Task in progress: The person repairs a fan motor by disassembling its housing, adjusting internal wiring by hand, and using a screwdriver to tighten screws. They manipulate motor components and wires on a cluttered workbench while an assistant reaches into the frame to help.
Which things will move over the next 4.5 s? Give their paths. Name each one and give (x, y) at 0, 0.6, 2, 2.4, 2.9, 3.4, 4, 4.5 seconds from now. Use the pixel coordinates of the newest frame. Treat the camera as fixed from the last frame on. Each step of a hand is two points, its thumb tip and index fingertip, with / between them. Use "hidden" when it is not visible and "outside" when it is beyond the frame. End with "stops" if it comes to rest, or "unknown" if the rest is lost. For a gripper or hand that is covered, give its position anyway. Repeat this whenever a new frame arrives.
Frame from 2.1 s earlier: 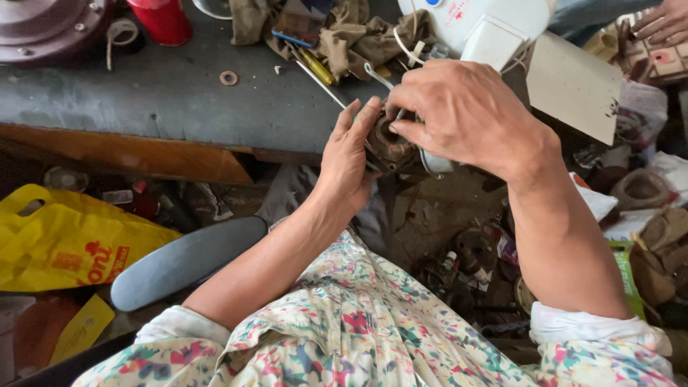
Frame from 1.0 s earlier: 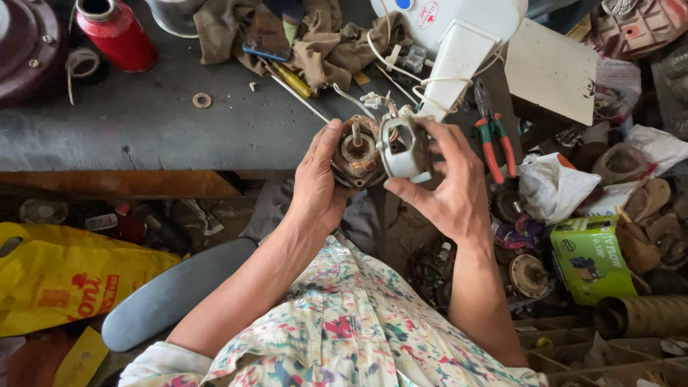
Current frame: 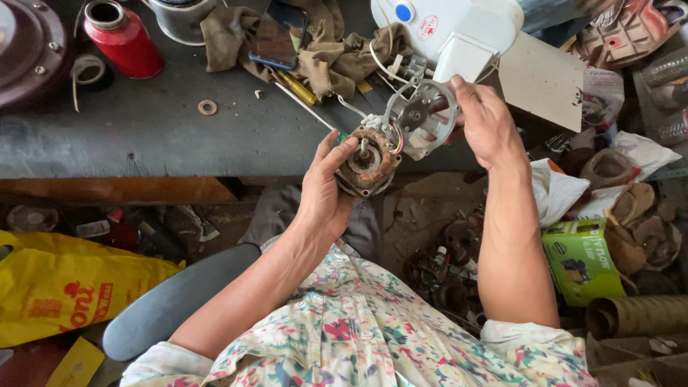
red open-top metal bottle: (124, 41) (124, 41) (531, 89) (502, 124) (496, 127) (496, 119) stops
left hand: (347, 141)/(337, 130) (348, 142)/(340, 131) (357, 145)/(351, 131) stops
right hand: (460, 78)/(436, 94) (268, 34)/outside (528, 117)/(554, 93) (487, 138)/(508, 122) (481, 145)/(492, 118) (473, 136)/(488, 115) (483, 135)/(496, 110) (490, 130)/(503, 101)

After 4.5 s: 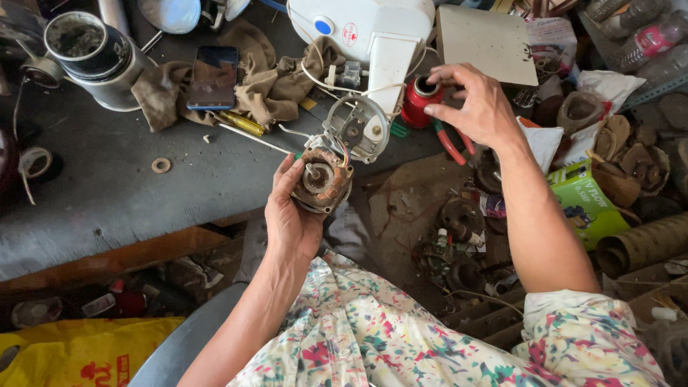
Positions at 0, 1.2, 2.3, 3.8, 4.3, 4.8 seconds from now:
right hand: (430, 111)/(432, 80) (418, 107)/(407, 88) (437, 95)/(423, 79) (382, 138)/(357, 121) (392, 149)/(367, 132) (393, 152)/(372, 137)

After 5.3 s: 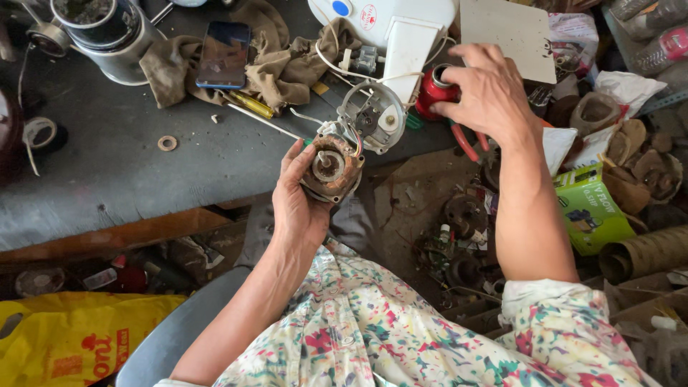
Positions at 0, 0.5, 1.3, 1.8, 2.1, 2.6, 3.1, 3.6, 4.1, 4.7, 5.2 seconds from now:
right hand: (434, 113)/(447, 84) (453, 90)/(453, 68) (404, 146)/(381, 123) (404, 146)/(381, 123) (399, 151)/(376, 132) (441, 96)/(441, 80) (432, 118)/(447, 92) (419, 121)/(403, 106) (405, 137)/(384, 115) (398, 145)/(375, 123) (390, 135)/(369, 110)

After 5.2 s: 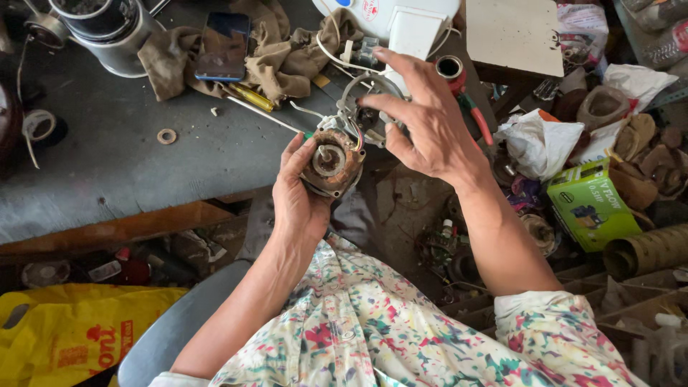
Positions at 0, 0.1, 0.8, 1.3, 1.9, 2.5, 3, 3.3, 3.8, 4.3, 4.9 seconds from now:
right hand: (392, 129)/(370, 104) (387, 129)/(369, 104) (390, 115)/(373, 109) (396, 121)/(372, 118) (368, 180)/(342, 160) (362, 201)/(338, 146) (329, 207)/(332, 158) (386, 142)/(400, 93) (380, 150)/(398, 112) (438, 97)/(453, 73) (435, 95)/(428, 82)

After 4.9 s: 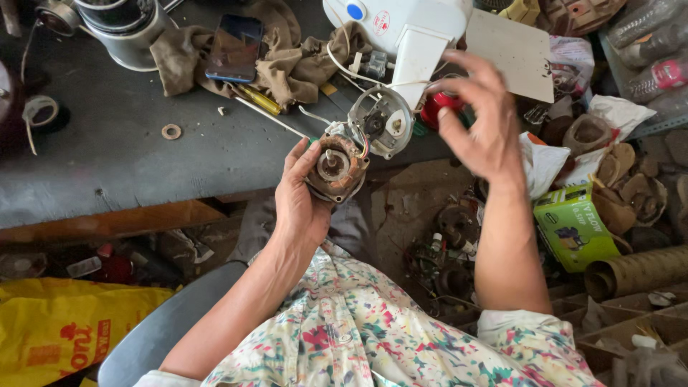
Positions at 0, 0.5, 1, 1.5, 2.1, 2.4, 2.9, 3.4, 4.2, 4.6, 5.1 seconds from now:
silver motor end cover: (382, 121) (382, 121) (382, 121) (382, 121) (382, 121) (382, 121) (382, 121) (382, 121) (382, 115) (392, 125) (391, 147)
right hand: (442, 112)/(436, 100) (409, 148)/(395, 121) (371, 198)/(351, 162) (374, 191)/(346, 168) (350, 190)/(348, 158) (356, 198)/(354, 157) (350, 174)/(346, 148) (357, 184)/(353, 164) (397, 152)/(418, 92) (404, 160)/(427, 93) (399, 200)/(415, 121)

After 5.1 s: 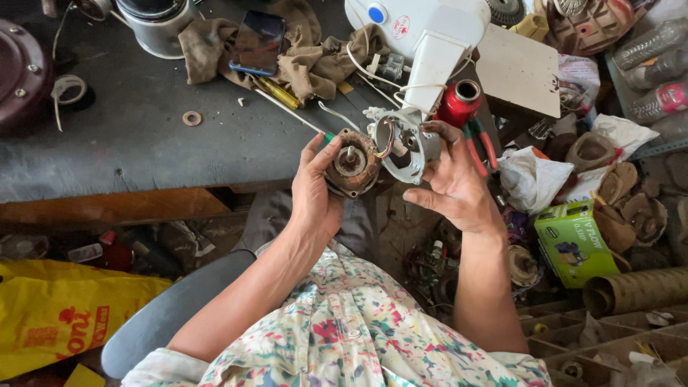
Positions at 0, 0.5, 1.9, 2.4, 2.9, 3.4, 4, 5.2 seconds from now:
silver motor end cover: (405, 146) (400, 143) (360, 143) (406, 138) (398, 154) (354, 162) (362, 162) (362, 155)
right hand: (409, 198)/(429, 122) (395, 195)/(410, 127) (364, 195)/(350, 100) (409, 183)/(397, 104) (389, 192)/(396, 121) (370, 201)/(383, 121) (365, 204)/(366, 130) (351, 206)/(375, 116)

